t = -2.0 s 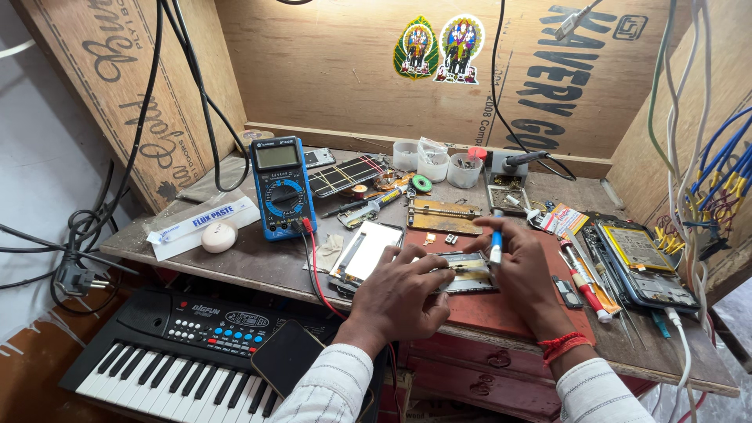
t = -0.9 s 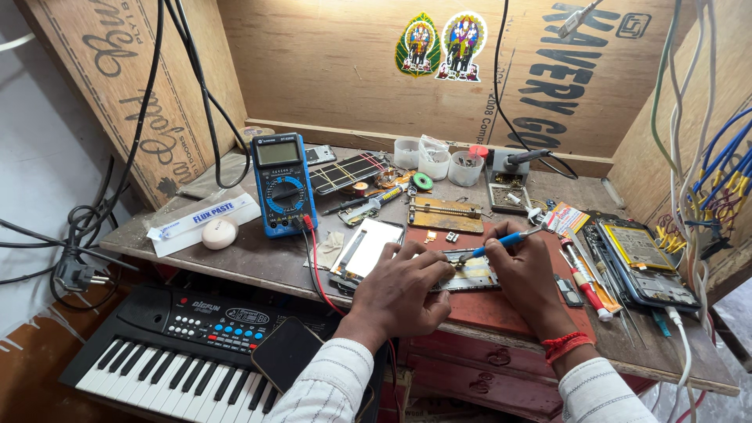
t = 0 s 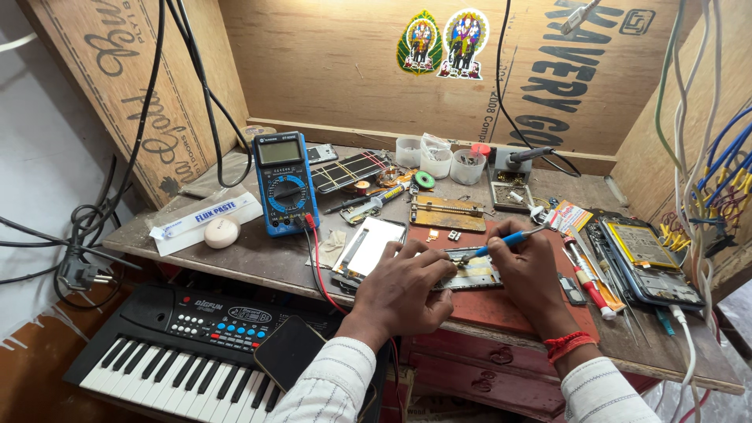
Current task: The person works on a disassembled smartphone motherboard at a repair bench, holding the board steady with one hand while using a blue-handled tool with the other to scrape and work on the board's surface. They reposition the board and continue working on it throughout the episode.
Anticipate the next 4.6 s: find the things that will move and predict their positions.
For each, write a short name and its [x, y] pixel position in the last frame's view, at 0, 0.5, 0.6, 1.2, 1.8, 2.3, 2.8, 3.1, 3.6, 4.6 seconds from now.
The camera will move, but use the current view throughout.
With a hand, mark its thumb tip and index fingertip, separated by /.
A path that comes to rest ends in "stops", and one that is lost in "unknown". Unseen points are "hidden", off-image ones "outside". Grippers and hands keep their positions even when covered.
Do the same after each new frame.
right hand: [489, 239]/[490, 246] [495, 239]/[496, 244] [502, 231]/[501, 235] [489, 252]/[491, 251] [488, 262]/[488, 257] [487, 262]/[486, 256] [488, 262]/[487, 257] [492, 252]/[493, 248] [501, 223]/[497, 238] [488, 229]/[488, 243]

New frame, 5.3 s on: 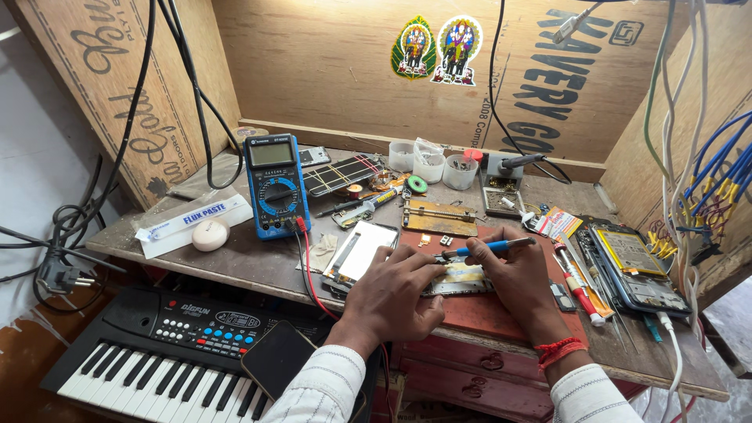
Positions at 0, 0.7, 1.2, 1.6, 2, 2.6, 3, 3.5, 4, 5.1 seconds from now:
blue-handled scraper tool: [489, 246] [491, 246] [491, 248] [490, 248] [502, 246] [495, 253] [500, 252] [508, 244] [492, 255] [484, 256]
right hand: [470, 242]/[479, 251] [473, 242]/[482, 251] [472, 245]/[481, 252] [473, 246]/[480, 253] [483, 240]/[489, 246] [475, 253]/[484, 252] [481, 251]/[491, 252] [483, 232]/[476, 222] [464, 257]/[462, 238] [464, 254]/[457, 239]

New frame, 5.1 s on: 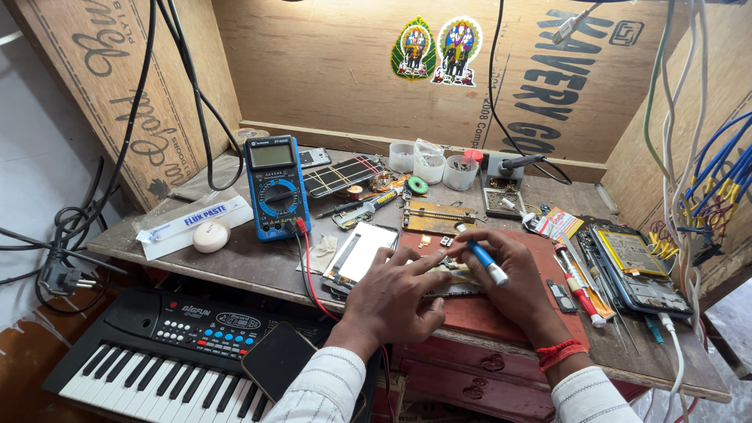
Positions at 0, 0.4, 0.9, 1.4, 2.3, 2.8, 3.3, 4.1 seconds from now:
blue-handled scraper tool: [484, 257] [477, 256] [487, 246] [490, 243] [487, 245] [483, 246] [500, 243] [497, 239]
right hand: [464, 255]/[457, 240] [461, 255]/[461, 240] [470, 245]/[468, 236] [472, 248]/[469, 253] [468, 251]/[466, 251] [467, 250]/[463, 247] [483, 245]/[481, 251] [478, 238]/[474, 235]

